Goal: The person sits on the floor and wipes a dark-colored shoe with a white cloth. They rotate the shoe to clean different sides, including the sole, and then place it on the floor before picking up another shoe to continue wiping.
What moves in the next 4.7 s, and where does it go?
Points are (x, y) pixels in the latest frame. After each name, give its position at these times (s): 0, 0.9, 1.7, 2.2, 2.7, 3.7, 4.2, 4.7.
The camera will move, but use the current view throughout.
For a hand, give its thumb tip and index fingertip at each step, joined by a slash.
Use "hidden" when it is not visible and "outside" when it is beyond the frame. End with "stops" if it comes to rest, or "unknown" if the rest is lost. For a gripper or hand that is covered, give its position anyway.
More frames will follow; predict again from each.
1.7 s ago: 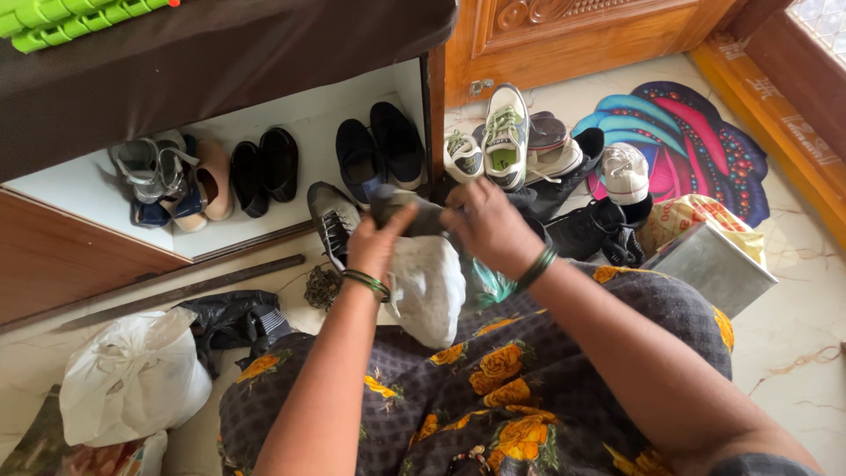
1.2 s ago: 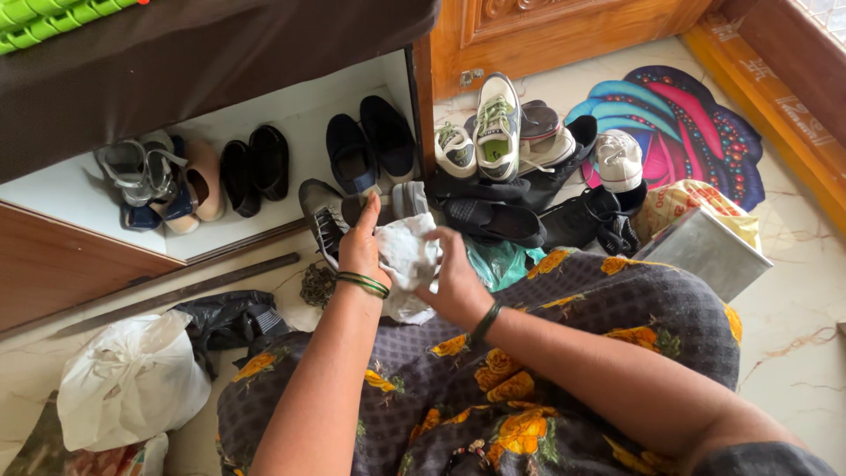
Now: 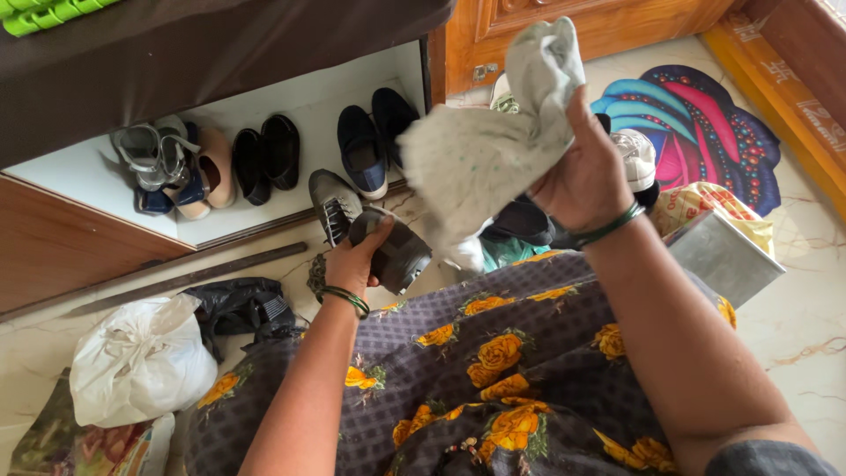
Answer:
dark grey lace-up sneaker: (397, 251) (388, 279) (386, 278) (380, 241) (384, 246) (398, 275) (401, 281) (401, 290)
white cloth: (496, 139) (366, 227) (381, 252) (442, 225) (420, 202) (406, 232) (404, 235) (386, 265)
left hand: (388, 222)/(383, 234) (359, 208)/(369, 206) (341, 207)/(372, 221) (313, 211)/(342, 209) (331, 211)/(354, 209) (354, 214)/(378, 221) (357, 218)/(379, 222) (355, 222)/(374, 216)
right hand: (584, 90)/(514, 95) (396, 268)/(407, 196) (396, 290)/(386, 248) (443, 205)/(454, 193) (441, 227)/(434, 191) (421, 247)/(407, 217) (429, 256)/(410, 227) (407, 276)/(391, 252)

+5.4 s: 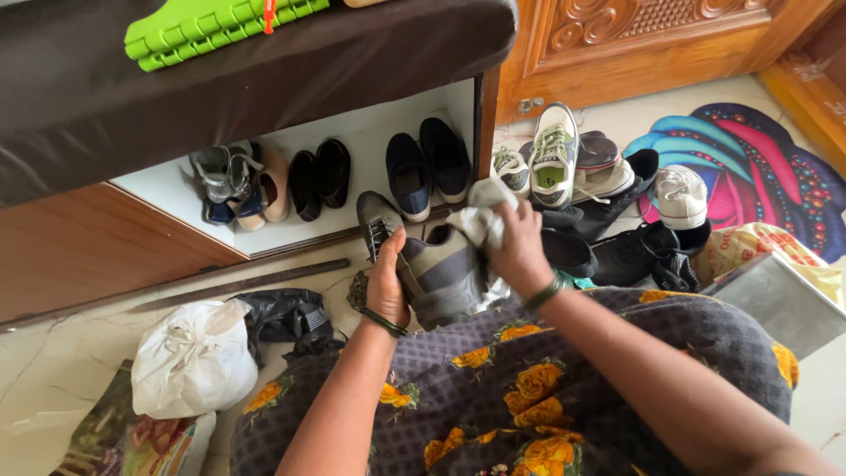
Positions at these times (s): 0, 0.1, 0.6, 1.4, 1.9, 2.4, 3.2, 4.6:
dark grey lace-up sneaker: (443, 274) (434, 283) (419, 262) (439, 272) (441, 282) (437, 284) (426, 276) (429, 279)
white cloth: (481, 219) (451, 239) (450, 254) (492, 222) (472, 217) (449, 237) (463, 232) (454, 235)
left hand: (389, 234)/(412, 232) (389, 234)/(409, 228) (372, 228)/(400, 229) (387, 240)/(409, 244) (391, 240)/(411, 240) (390, 243)/(409, 239) (374, 230)/(405, 235) (384, 230)/(410, 239)
right hand: (491, 236)/(486, 203) (460, 269)/(456, 238) (458, 280)/(453, 256) (497, 220)/(492, 191) (483, 225)/(472, 200) (469, 250)/(456, 232) (480, 264)/(460, 234) (479, 269)/(456, 242)

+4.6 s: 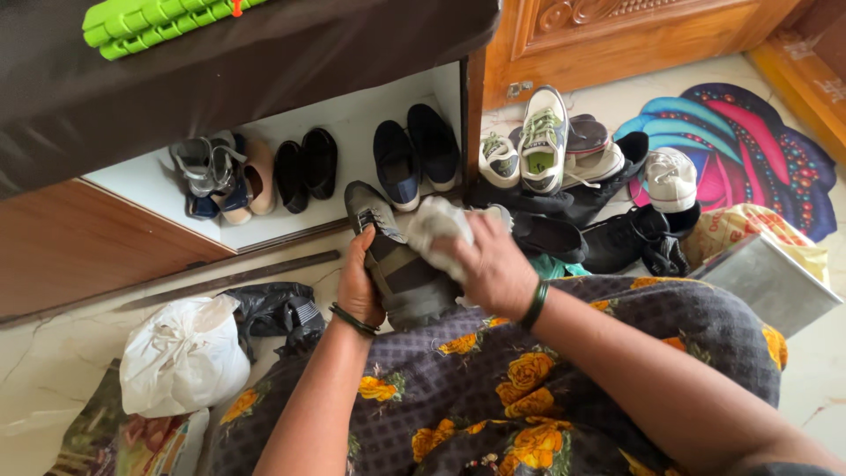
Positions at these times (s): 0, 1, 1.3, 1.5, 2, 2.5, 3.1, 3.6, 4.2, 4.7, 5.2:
dark grey lace-up sneaker: (415, 276) (414, 284) (406, 276) (407, 284) (410, 290) (423, 256) (447, 263) (443, 272) (434, 278) (438, 271) (433, 278)
white cloth: (438, 231) (421, 236) (424, 228) (419, 244) (409, 252) (503, 219) (520, 211) (504, 213) (466, 210) (475, 201) (463, 208)
left hand: (367, 228)/(395, 237) (366, 227)/(392, 230) (358, 228)/(388, 230) (358, 231)/(387, 234) (359, 230)/(385, 237) (357, 236)/(383, 243) (416, 285)/(402, 283) (425, 279)/(420, 289) (411, 255)/(408, 273) (407, 254)/(405, 266) (403, 248)/(402, 263)
right hand: (465, 266)/(440, 239) (452, 264)/(429, 244) (450, 266)/(425, 248) (449, 267)/(426, 251) (442, 277)/(421, 254) (494, 193)/(510, 175) (513, 195)/(546, 183) (492, 213)/(531, 182) (465, 229)/(475, 200) (496, 229)/(487, 202) (481, 243)/(472, 211)

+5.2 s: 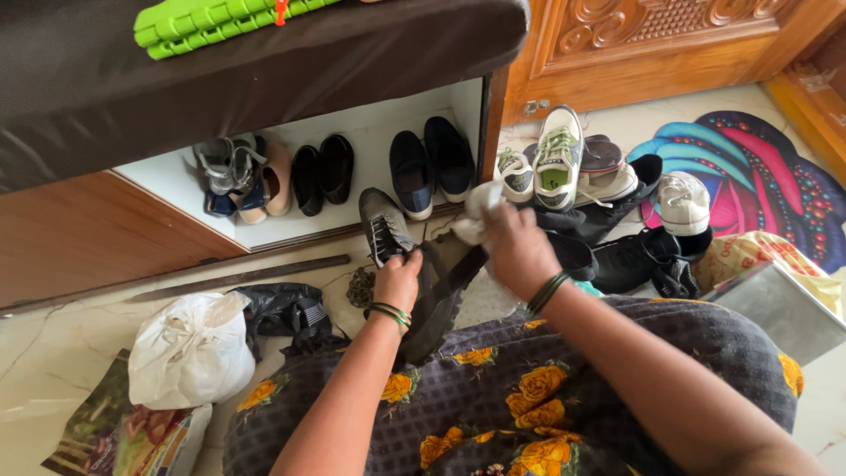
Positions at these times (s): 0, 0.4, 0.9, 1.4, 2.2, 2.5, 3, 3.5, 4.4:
dark grey lace-up sneaker: (447, 280) (443, 274) (436, 278) (434, 275) (436, 262) (434, 260) (429, 235) (425, 229) (415, 219)
white cloth: (480, 212) (476, 218) (465, 223) (460, 222) (450, 257) (445, 261) (434, 296) (445, 287) (463, 337)
left hand: (418, 250)/(416, 264) (409, 251)/(414, 269) (404, 252)/(409, 262) (402, 250)/(409, 260) (401, 242)/(409, 255) (401, 241)/(408, 255) (394, 234)/(402, 257) (392, 232)/(402, 253) (371, 228)/(383, 239)
right hand: (497, 247)/(488, 215) (495, 245)/(482, 222) (487, 244)/(472, 211) (483, 246)/(468, 227) (479, 279)/(452, 265) (481, 275)/(449, 272) (468, 307)/(438, 298) (465, 285)/(440, 272) (472, 329)/(448, 321)

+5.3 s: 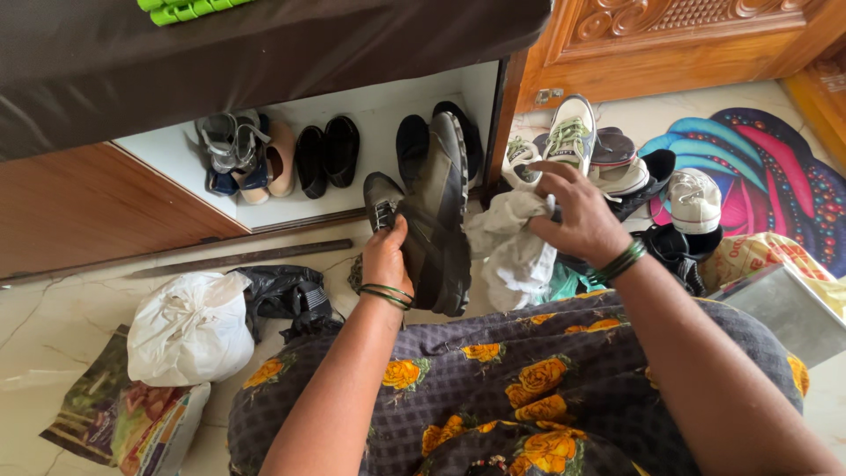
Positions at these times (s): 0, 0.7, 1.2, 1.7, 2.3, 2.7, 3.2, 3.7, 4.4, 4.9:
dark grey lace-up sneaker: (436, 218) (454, 217) (460, 221) (449, 254) (451, 268) (449, 292) (451, 293) (448, 291) (459, 290) (455, 289)
white cloth: (512, 246) (443, 280) (447, 270) (477, 247) (481, 214) (463, 234) (466, 225) (470, 209) (484, 234) (479, 234)
left hand: (401, 218)/(410, 216) (416, 222)/(425, 228) (417, 226)/(426, 233) (422, 234)/(428, 235) (417, 225)/(431, 233) (420, 225)/(436, 231) (456, 250)/(459, 249) (451, 237)/(448, 243) (458, 241)/(449, 241) (458, 241)/(452, 242)
right hand: (534, 221)/(541, 199) (476, 305)/(435, 295) (466, 304)/(415, 296) (481, 286)/(458, 264) (484, 237)/(472, 227) (473, 297)/(459, 273) (481, 261)/(469, 199) (477, 272)/(446, 208) (539, 441)/(484, 352) (527, 425)/(489, 333)

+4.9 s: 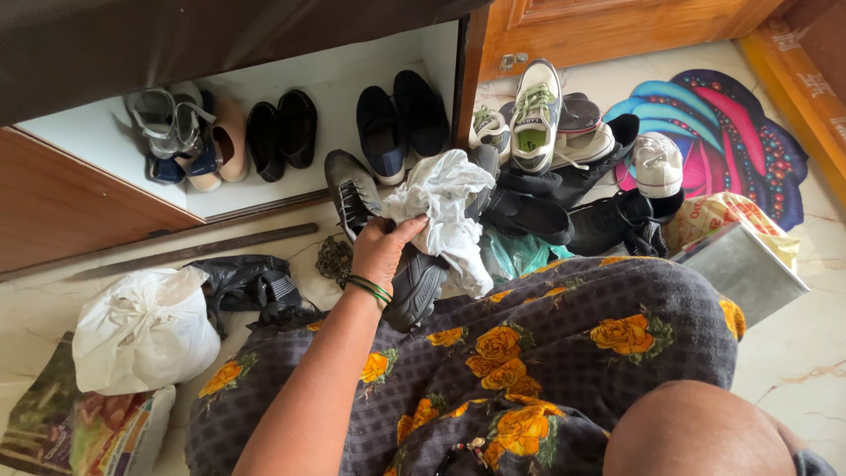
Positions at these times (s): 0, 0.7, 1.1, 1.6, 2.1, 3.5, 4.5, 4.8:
dark grey lace-up sneaker: (422, 271) (414, 276) (420, 258) (450, 218) (432, 223) (418, 220) (416, 209) (424, 210)
white cloth: (444, 212) (432, 224) (410, 216) (412, 233) (426, 235) (462, 190) (437, 224) (466, 220)
left hand: (421, 220)/(417, 222) (418, 219)/(412, 220) (386, 217)/(398, 216) (390, 223)/(405, 225) (403, 235)/(398, 231) (398, 214)/(376, 222) (402, 214)/(371, 217) (408, 217)/(376, 216)
right hand: (482, 431)/(432, 335) (426, 256)/(423, 167) (432, 257)/(415, 214) (429, 271)/(408, 241) (448, 245)/(428, 221) (473, 200)/(471, 138) (457, 252)/(450, 228) (483, 184)/(492, 129)

